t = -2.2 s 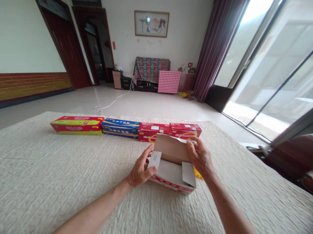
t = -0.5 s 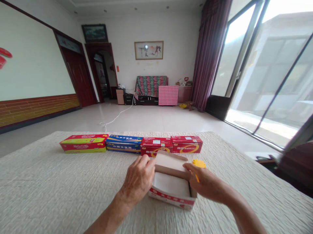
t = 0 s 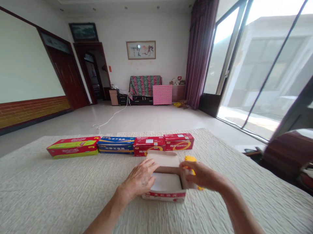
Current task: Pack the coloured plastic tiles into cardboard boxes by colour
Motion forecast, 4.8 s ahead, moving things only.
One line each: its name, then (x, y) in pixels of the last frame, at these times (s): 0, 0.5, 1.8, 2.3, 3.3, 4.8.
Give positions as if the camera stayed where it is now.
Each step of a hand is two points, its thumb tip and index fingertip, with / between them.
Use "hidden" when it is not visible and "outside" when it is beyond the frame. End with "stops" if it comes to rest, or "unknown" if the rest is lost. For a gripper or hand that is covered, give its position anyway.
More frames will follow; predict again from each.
red and white cardboard box: (164, 182) (163, 181) (159, 179) (152, 181) (161, 180) (159, 180)
yellow four-pane window tile: hidden hidden (174, 166) (156, 174) (152, 181) (152, 181)
solid yellow square tile: hidden hidden hidden hidden (197, 179) (169, 168)
left hand: (152, 176)/(160, 170) (146, 166)/(154, 166) (144, 163)/(150, 162) stops
right hand: (190, 175)/(180, 169) (204, 173)/(196, 165) (172, 173)/(172, 160) (152, 177)/(154, 169) (195, 182)/(192, 170) (172, 174)/(167, 161)

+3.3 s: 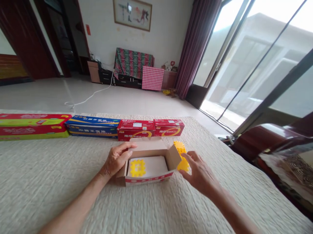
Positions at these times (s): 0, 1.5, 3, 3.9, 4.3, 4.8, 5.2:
solid yellow square tile: (183, 164) (159, 155) (138, 169) stops
solid yellow square tile: hidden hidden (188, 154) (155, 165) stops
yellow open frame tile: hidden hidden hidden hidden (182, 159) (181, 153) (162, 149)
right hand: (182, 168)/(180, 156) (164, 162)/(159, 148) (186, 156)/(190, 151) (163, 150)/(169, 146) (184, 147)/(189, 146) (179, 157)/(182, 151) (165, 154)/(168, 147)

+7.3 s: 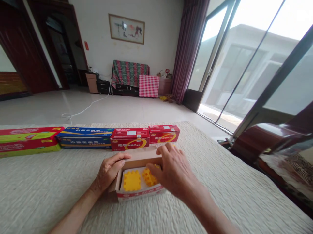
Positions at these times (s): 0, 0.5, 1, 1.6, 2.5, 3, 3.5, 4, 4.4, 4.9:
red and white cardboard box: (140, 179) (143, 177) (143, 178) (133, 181) (143, 177) (143, 177) (139, 178) (143, 177) stops
solid yellow square tile: hidden hidden (170, 142) (136, 169) (134, 176) stops
solid yellow square tile: hidden hidden hidden hidden (173, 149) (175, 137) (154, 169) (152, 174) stops
solid yellow square tile: hidden hidden hidden hidden hidden hidden hidden (170, 152) (172, 151) (175, 137)
right hand: (154, 161)/(160, 157) (164, 143)/(168, 139) (169, 143)/(169, 139) (135, 171)/(140, 170) (169, 147)/(174, 146) (173, 139)/(177, 140) (150, 176)/(158, 172) (179, 145)/(179, 145) (171, 151)/(175, 150) (174, 142)/(179, 141)

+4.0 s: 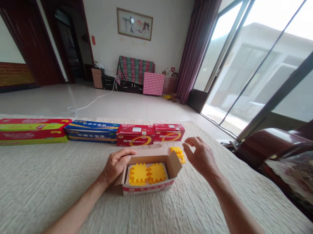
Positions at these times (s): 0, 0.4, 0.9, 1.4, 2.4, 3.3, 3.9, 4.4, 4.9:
solid yellow square tile: (176, 151) (177, 150) (182, 137) (140, 167) (139, 172) stops
yellow arch tile: hidden hidden hidden (175, 154) (179, 152) (157, 171) (159, 172) (159, 172) hidden
yellow open frame tile: hidden hidden hidden hidden hidden hidden (177, 154) (180, 154) (150, 160)
left hand: (130, 156)/(136, 155) (129, 156)/(135, 155) (129, 157)/(135, 155) (129, 156)/(136, 155) (130, 156)/(135, 156) (129, 156)/(136, 155) (129, 157)/(136, 157) (129, 159)/(134, 154) (131, 179)/(129, 163)
right hand: (185, 145)/(185, 144) (175, 150)/(179, 150) (182, 142)/(186, 140) (138, 177)/(144, 173) (179, 153)/(180, 151) (156, 170)/(163, 169) (175, 157)/(178, 155) (180, 156)/(179, 154) (156, 175)/(154, 166)

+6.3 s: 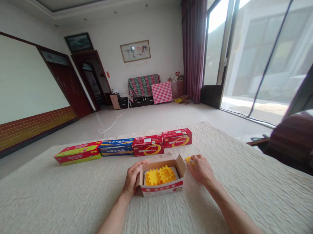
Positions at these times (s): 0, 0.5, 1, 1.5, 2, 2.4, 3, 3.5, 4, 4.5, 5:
red and white cardboard box: (161, 177) (155, 179) (158, 177) (161, 177) (159, 180) (158, 181) (158, 181) (157, 182) (155, 181) (154, 179) (225, 152)
yellow open frame tile: (189, 160) (163, 162) (157, 182) stops
left hand: (141, 165)/(146, 161) (142, 165)/(146, 162) (138, 164)/(143, 160) (135, 167)/(141, 159) (142, 170)/(146, 159) (142, 167)/(145, 164) (142, 175)/(147, 159) (143, 179)/(147, 159) (143, 179)/(147, 157) (140, 162)/(143, 155) (144, 163)/(146, 159)
right hand: (190, 163)/(191, 161) (158, 168)/(160, 164) (163, 158)/(163, 150) (185, 164)/(177, 161) (173, 171)/(173, 159) (170, 177)/(172, 169) (170, 177)/(170, 171) (171, 176)/(164, 174) (168, 181)/(163, 177) (173, 188)/(163, 174) (237, 158)/(230, 148)

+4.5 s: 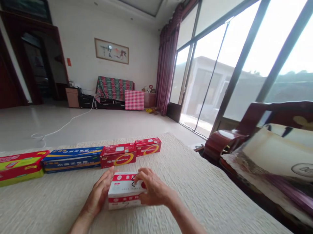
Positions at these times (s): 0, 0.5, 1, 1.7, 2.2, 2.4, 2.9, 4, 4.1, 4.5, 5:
red and white cardboard box: (126, 190) (183, 158) (185, 164) outside outside outside outside outside outside outside outside
left hand: (111, 174)/(113, 166) (114, 174)/(116, 170) (116, 176)/(118, 172) outside/(75, 216) outside/(71, 223) outside/(72, 225) outside/(71, 220) outside outside outside/(83, 217) outside/(83, 227)
right hand: (145, 196)/(136, 183) (190, 162)/(186, 154) (192, 168)/(189, 160) outside outside outside/(117, 228) (133, 205)/(136, 199) outside/(123, 213) outside/(124, 213) outside outside/(130, 215)

